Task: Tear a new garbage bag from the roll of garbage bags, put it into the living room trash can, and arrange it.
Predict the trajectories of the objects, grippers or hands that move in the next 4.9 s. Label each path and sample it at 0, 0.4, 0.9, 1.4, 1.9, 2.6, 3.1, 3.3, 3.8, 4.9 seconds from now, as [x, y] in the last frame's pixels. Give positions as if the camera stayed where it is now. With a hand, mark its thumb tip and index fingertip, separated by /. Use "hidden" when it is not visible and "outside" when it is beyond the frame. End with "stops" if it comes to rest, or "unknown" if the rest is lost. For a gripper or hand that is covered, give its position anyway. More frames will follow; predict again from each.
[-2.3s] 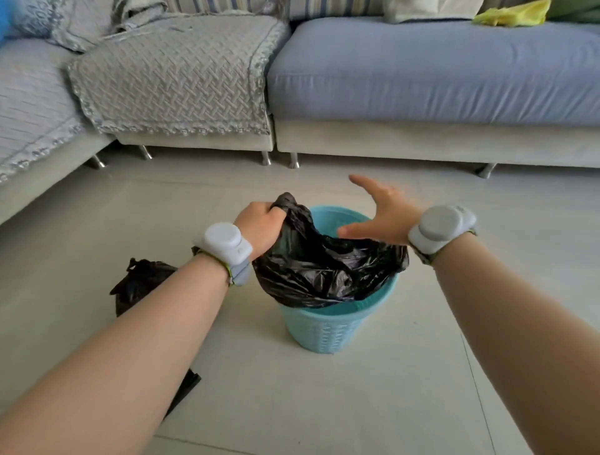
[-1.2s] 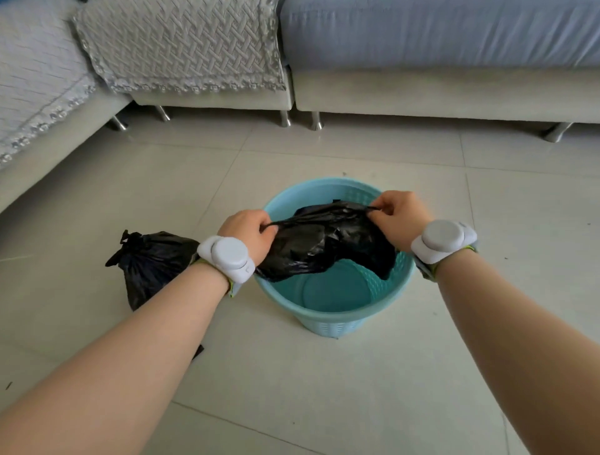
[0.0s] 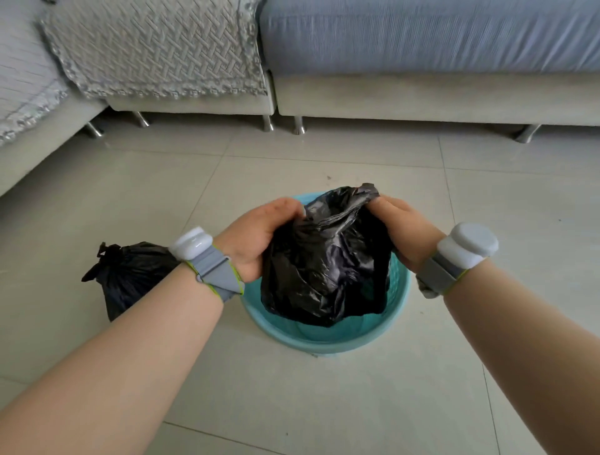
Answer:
open black garbage bag: [326, 258] [316, 271] [310, 241] [302, 265] [327, 235] [312, 219] [322, 236] [316, 237] [315, 252] [344, 265]
left hand: [302, 208]/[308, 214] [332, 235]/[333, 229] [274, 209]/[272, 206] [287, 242]/[309, 237] [265, 221]/[270, 237] [276, 186]/[256, 165] [304, 250]/[292, 245] [282, 226]/[276, 232] [268, 208]/[281, 206] [336, 221]/[328, 217]
right hand: [355, 201]/[342, 207] [332, 217]/[321, 201] [356, 195]/[364, 214] [328, 236]/[316, 196] [370, 188]/[368, 200] [358, 209]/[349, 214] [360, 222]/[355, 213] [366, 222]/[357, 211] [359, 222]/[350, 212] [381, 189]/[394, 201]

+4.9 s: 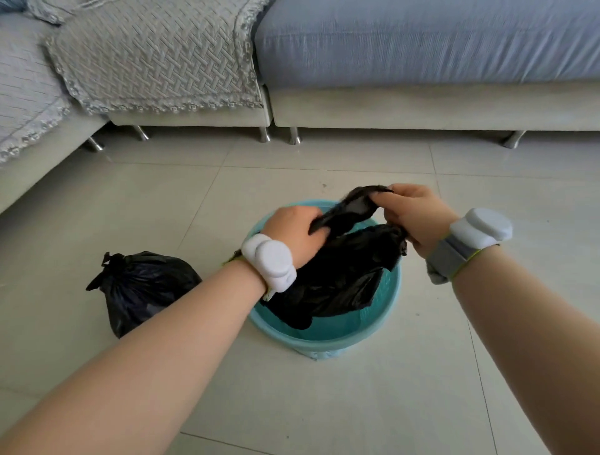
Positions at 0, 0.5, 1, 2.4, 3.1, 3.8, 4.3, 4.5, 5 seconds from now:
open black garbage bag: [337, 267] [344, 244] [347, 237] [342, 233] [351, 255] [358, 275] [362, 267] [358, 273] [350, 281]
left hand: [329, 226]/[321, 223] [305, 190]/[300, 206] [308, 179]/[307, 188] [335, 273]/[334, 256] [318, 284]/[312, 288] [343, 318]/[338, 355] [359, 295]/[369, 297] [338, 293]/[350, 282] [296, 284]/[303, 285]
right hand: [370, 195]/[382, 206] [384, 188]/[386, 208] [389, 226]/[390, 227] [371, 232]/[371, 225] [387, 302]/[386, 291] [382, 338]/[381, 346] [367, 344]/[375, 348] [362, 349]/[366, 353] [350, 334]/[358, 326]

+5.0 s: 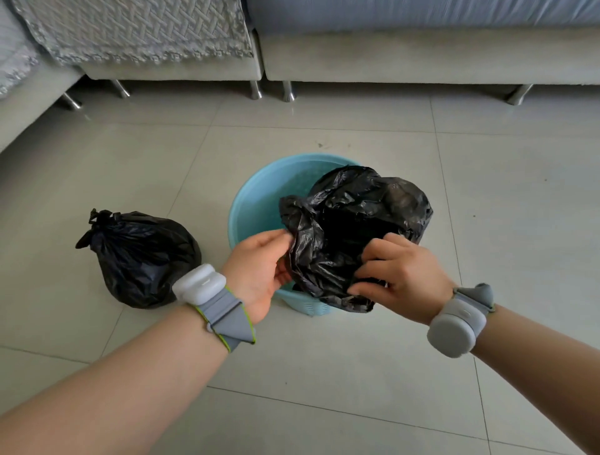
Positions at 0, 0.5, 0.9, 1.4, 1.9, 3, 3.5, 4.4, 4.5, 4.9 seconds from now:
open black garbage bag: [349, 230] [337, 247] [331, 243] [319, 267] [318, 275] [299, 227] [325, 224] [351, 189] [354, 194] [314, 213]
left hand: [293, 235]/[300, 234] [289, 284]/[284, 304] [258, 212]/[280, 205] [271, 198]/[296, 184] [258, 197]/[274, 170] [260, 153]/[260, 168] [250, 181]/[258, 183] [367, 191]/[355, 163] [354, 173]/[343, 189] [285, 116]/[305, 150]
right hand: [348, 281]/[356, 275] [347, 277]/[356, 275] [350, 284]/[358, 281] [320, 214]/[332, 210] [319, 203]/[321, 205] [377, 165]/[361, 159] [372, 150]/[358, 163] [364, 120]/[340, 101] [372, 116]/[358, 85] [365, 170]/[354, 164]

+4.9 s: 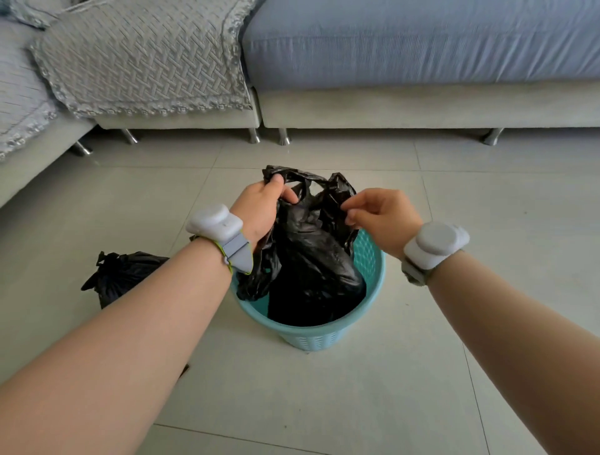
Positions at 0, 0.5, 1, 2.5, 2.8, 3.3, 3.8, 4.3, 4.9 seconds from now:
open black garbage bag: [307, 253] [320, 251] [318, 234] [307, 259] [302, 255] [329, 261] [341, 253] [321, 253] [310, 263]
left hand: [279, 170]/[298, 199] [296, 222]/[299, 208] [238, 184]/[239, 190] [255, 211]/[254, 216] [243, 182]/[256, 193] [271, 239]/[268, 238] [309, 227]/[306, 235] [272, 233]/[269, 226] [250, 197]/[265, 219]
right hand: [352, 214]/[342, 209] [345, 209]/[342, 209] [376, 214]/[367, 220] [340, 196]/[330, 198] [339, 197]/[345, 218] [383, 186]/[366, 171] [385, 163]/[363, 169] [375, 205]/[382, 233] [339, 230]/[340, 230]

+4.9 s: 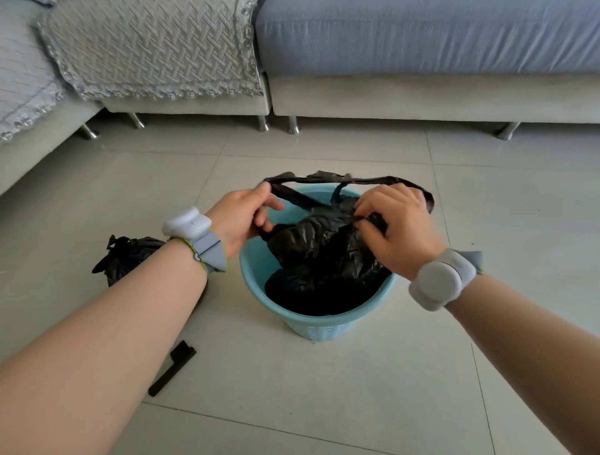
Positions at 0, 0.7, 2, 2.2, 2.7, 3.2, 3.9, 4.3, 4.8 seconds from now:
open black garbage bag: [326, 253] [313, 268] [318, 263] [322, 263] [311, 275] [322, 274] [317, 271] [319, 271] [329, 280]
left hand: [266, 184]/[281, 207] [282, 206]/[293, 223] [246, 213]/[249, 226] [268, 239]/[262, 269] [280, 239]/[300, 259] [283, 207]/[296, 226] [244, 205]/[244, 228] [243, 228]/[255, 234] [228, 275]/[232, 281]
right hand: [358, 220]/[358, 220] [309, 240]/[306, 232] [389, 209]/[375, 203] [390, 214]/[375, 205] [301, 244]/[310, 262] [320, 222]/[323, 254] [370, 213]/[364, 231] [384, 280]/[391, 279] [391, 309]/[392, 308]

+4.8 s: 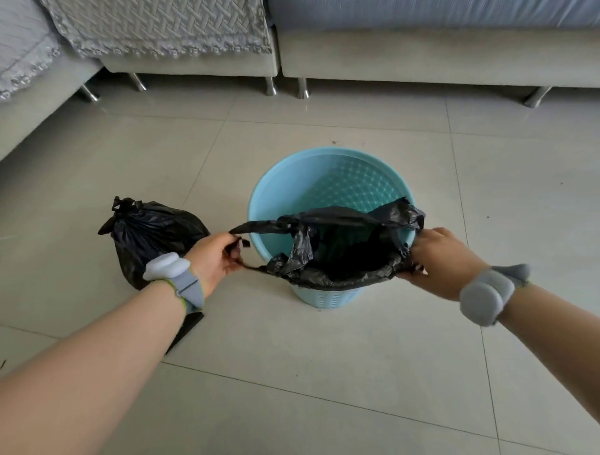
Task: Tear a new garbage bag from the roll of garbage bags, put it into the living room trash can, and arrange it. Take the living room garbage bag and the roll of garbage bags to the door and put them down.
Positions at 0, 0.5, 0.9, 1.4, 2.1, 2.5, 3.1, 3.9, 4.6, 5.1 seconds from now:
open black garbage bag: [339, 246] [348, 242] [345, 237] [342, 247] [342, 244] [334, 233] [348, 197] stops
tied full black garbage bag: [155, 239] [155, 239] [155, 239] [155, 239] [155, 239] [155, 239] [155, 239] [155, 239] [86, 250] outside
thin roll of black garbage bags: [186, 331] [186, 331] [186, 331] [186, 331] [186, 331] [186, 331] [186, 331] [186, 331] [188, 317] [59, 207]
light blue plastic trash can: [331, 228] [331, 228] [331, 228] [332, 241] [337, 244] [332, 239] [349, 218] stops
left hand: [235, 239]/[239, 245] [286, 180]/[271, 156] [276, 171]/[273, 175] [270, 165]/[272, 170] [257, 192]/[248, 220] [238, 203]/[235, 239] [304, 261]/[294, 238] [132, 254]/[120, 211] [146, 230]/[134, 206] outside
right hand: [403, 277]/[404, 275] [404, 186]/[415, 168] [387, 166]/[383, 169] [378, 163]/[378, 167] [400, 175]/[408, 182] [409, 188]/[428, 224] [363, 239]/[357, 216] [177, 322]/[155, 296] [201, 314]/[195, 310] [49, 213]/[79, 211]

